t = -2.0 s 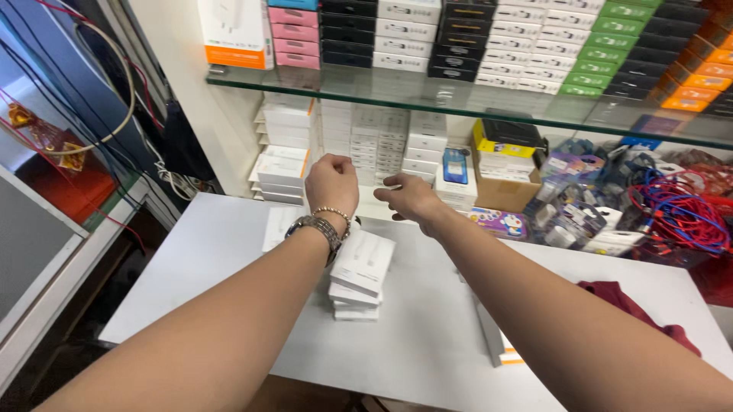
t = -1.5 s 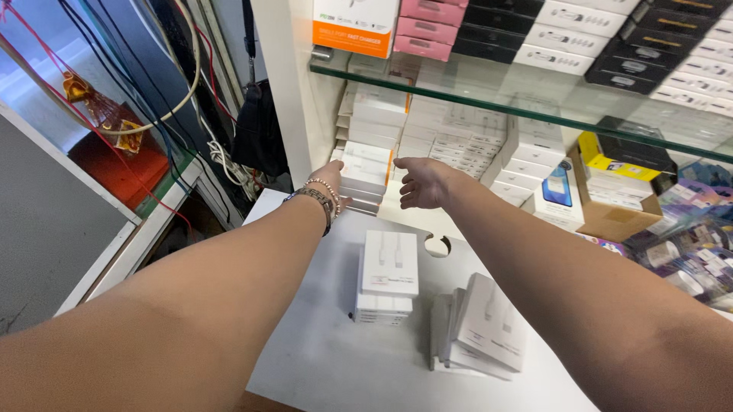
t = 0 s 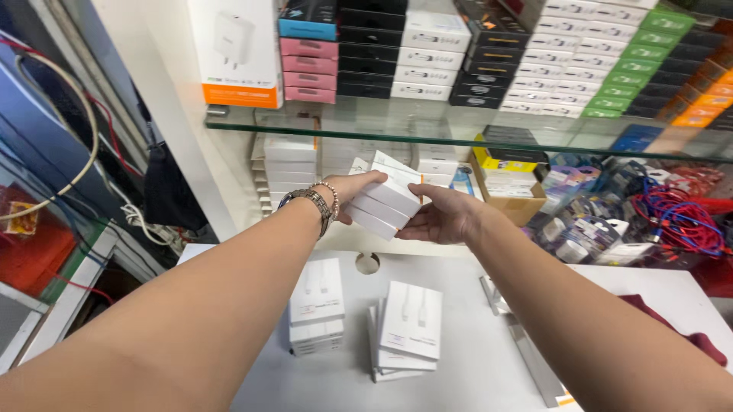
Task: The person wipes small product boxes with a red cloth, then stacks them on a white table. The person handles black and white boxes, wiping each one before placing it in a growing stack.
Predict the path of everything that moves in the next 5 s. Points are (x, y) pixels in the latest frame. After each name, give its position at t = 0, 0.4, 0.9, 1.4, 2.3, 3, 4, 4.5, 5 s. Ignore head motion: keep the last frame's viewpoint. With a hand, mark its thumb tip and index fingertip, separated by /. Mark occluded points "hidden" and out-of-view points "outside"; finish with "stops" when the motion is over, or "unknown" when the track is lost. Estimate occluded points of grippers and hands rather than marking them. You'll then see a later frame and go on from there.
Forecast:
stack of white charger boxes with orange stripe: (385, 197) (495, 225) (590, 326) (587, 338) (599, 291) stops
small white accessory boxes: (494, 293) (494, 293) (494, 293) (494, 293) (518, 297) (491, 276) (473, 299) (460, 317) (460, 317)
left hand: (386, 178)/(373, 191) (510, 206)/(477, 208) (600, 298)/(558, 285) (608, 311)/(591, 323) (494, 285)/(476, 298) (462, 255)/(464, 260) (489, 278)/(455, 258) (374, 209)/(371, 214) (279, 173)/(274, 188)
right hand: (410, 185)/(401, 216) (535, 226)/(505, 247) (641, 313)/(600, 323) (659, 321)/(582, 334) (615, 218)/(598, 218) (499, 263)/(491, 260) (455, 296)/(440, 307) (419, 220)/(410, 221) (346, 163)/(348, 185)

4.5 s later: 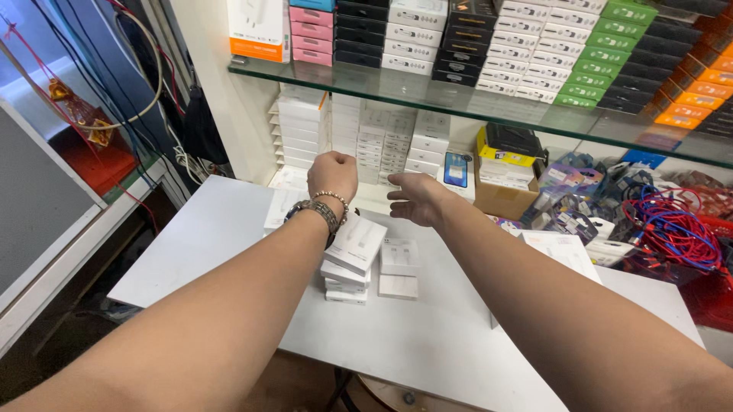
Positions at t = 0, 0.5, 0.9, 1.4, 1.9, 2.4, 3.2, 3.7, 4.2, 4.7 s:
stack of white charger boxes with orange stripe: (301, 116) (301, 116) (298, 109) (302, 124) (304, 130) (352, 154) (468, 237) (474, 290) (472, 277) (452, 286)
left hand: (349, 157)/(349, 163) (285, 126)/(283, 142) (273, 88)/(286, 106) (288, 97)/(299, 116) (292, 113)/(290, 138) (344, 136)/(315, 157) (474, 207)/(450, 207) (477, 254)/(462, 268) (462, 241)/(461, 248) (387, 156)/(389, 159)
right hand: (392, 177)/(390, 182) (343, 125)/(346, 148) (327, 81)/(333, 127) (314, 103)/(315, 135) (319, 116)/(322, 132) (373, 141)/(374, 152) (520, 232)/(487, 240) (525, 277)/(509, 291) (482, 266)/(452, 296) (409, 194)/(400, 211)

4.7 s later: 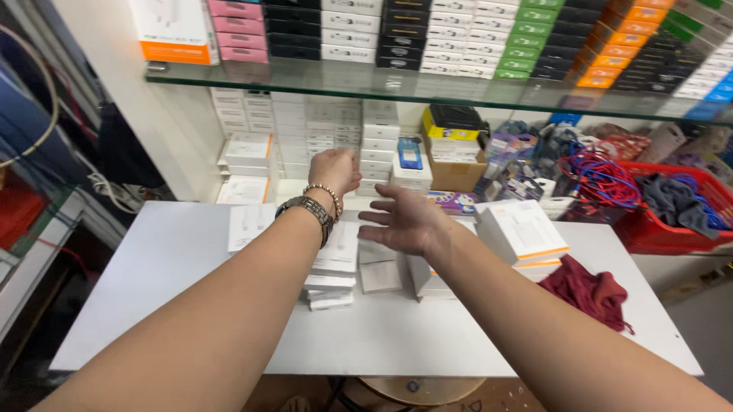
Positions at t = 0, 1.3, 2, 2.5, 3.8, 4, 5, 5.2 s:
stack of white charger boxes with orange stripe: (244, 191) (244, 191) (244, 191) (252, 183) (281, 167) (310, 157) (490, 222) (488, 232)
left hand: (352, 153)/(354, 156) (323, 186)/(326, 197) (248, 179)/(249, 188) (249, 190)/(250, 199) (273, 177)/(271, 186) (304, 158)/(300, 170) (468, 187)/(433, 196) (466, 189)/(458, 200)
right hand: (381, 189)/(373, 207) (355, 224)/(357, 215) (284, 167)/(304, 181) (259, 179)/(268, 197) (287, 154)/(306, 168) (320, 144)/(335, 162) (495, 182)/(489, 188) (493, 199)/(495, 201)

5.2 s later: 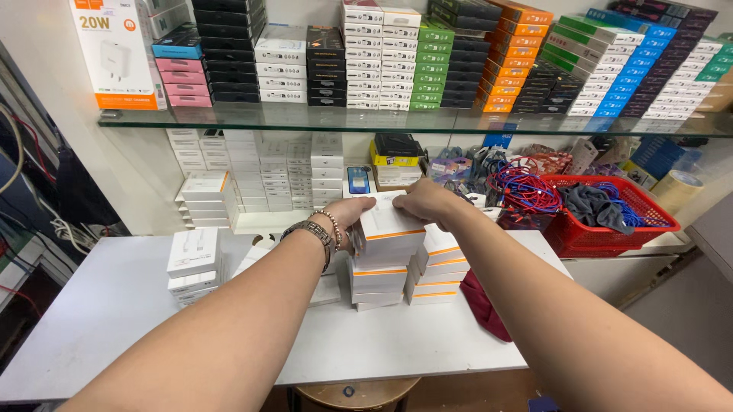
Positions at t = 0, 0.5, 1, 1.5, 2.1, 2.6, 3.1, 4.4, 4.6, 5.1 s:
stack of white charger boxes with orange stripe: (207, 200) (207, 200) (207, 200) (207, 200) (221, 200) (211, 196) (227, 179) (444, 151) (469, 185) (468, 212)
left hand: (376, 199)/(377, 212) (307, 180)/(305, 193) (193, 186)/(196, 197) (187, 187)/(192, 203) (201, 186)/(209, 202) (189, 184)/(197, 213) (199, 160)/(202, 192) (431, 116)/(370, 125) (461, 149)/(407, 140) (457, 173)/(435, 182)
right hand: (397, 204)/(404, 209) (330, 175)/(342, 165) (231, 193)/(246, 197) (225, 185)/(245, 206) (224, 182)/(233, 203) (218, 178)/(226, 195) (236, 162)/(237, 181) (469, 138)/(475, 155) (493, 170)/(496, 194) (479, 189)/(494, 216)

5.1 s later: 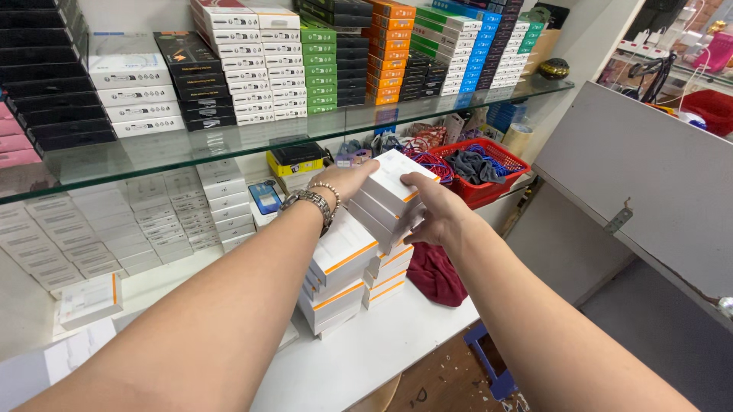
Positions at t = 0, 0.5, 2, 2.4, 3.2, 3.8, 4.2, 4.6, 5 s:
stack of white charger boxes with orange stripe: (391, 198) (375, 194) hidden hidden (382, 189) stops
pair of white charger boxes with orange stripe: (89, 301) (89, 301) (89, 301) (101, 289) (82, 246) (201, 311) (218, 321) stops
left hand: (375, 165)/(352, 177) (344, 149)/(333, 164) (97, 297)/(97, 305) (102, 299)/(106, 305) (72, 250)/(47, 258) (170, 312)/(138, 307) (204, 274)/(193, 280) (343, 281)/(341, 312) (441, 264)/(427, 258)
right hand: (402, 177)/(416, 196) (388, 146)/(409, 135) (117, 278)/(139, 277) (123, 281)/(139, 285) (124, 238)/(125, 245) (226, 286)/(224, 289) (241, 280)/(245, 273) (342, 278)/(338, 302) (439, 263)/(440, 255)

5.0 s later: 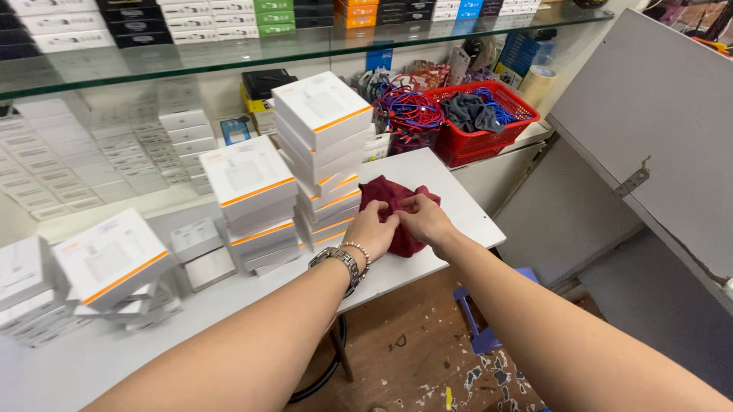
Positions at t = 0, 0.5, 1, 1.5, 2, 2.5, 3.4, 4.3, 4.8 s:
dark red cloth: (396, 214) (396, 203) (398, 236) (200, 379) outside outside (161, 199) (55, 200) (160, 208)
left hand: (395, 216)/(384, 208) (389, 207)/(368, 197) (396, 212)/(398, 218) (195, 347)/(213, 343) outside outside (59, 214)/(71, 216) (24, 206)/(30, 206) (48, 215)/(71, 224)
right hand: (395, 214)/(402, 206) (397, 236)/(396, 200) (397, 191)/(380, 211) (182, 361)/(177, 372) outside outside (146, 203)/(165, 188) (61, 246)/(24, 224) (145, 218)/(155, 200)

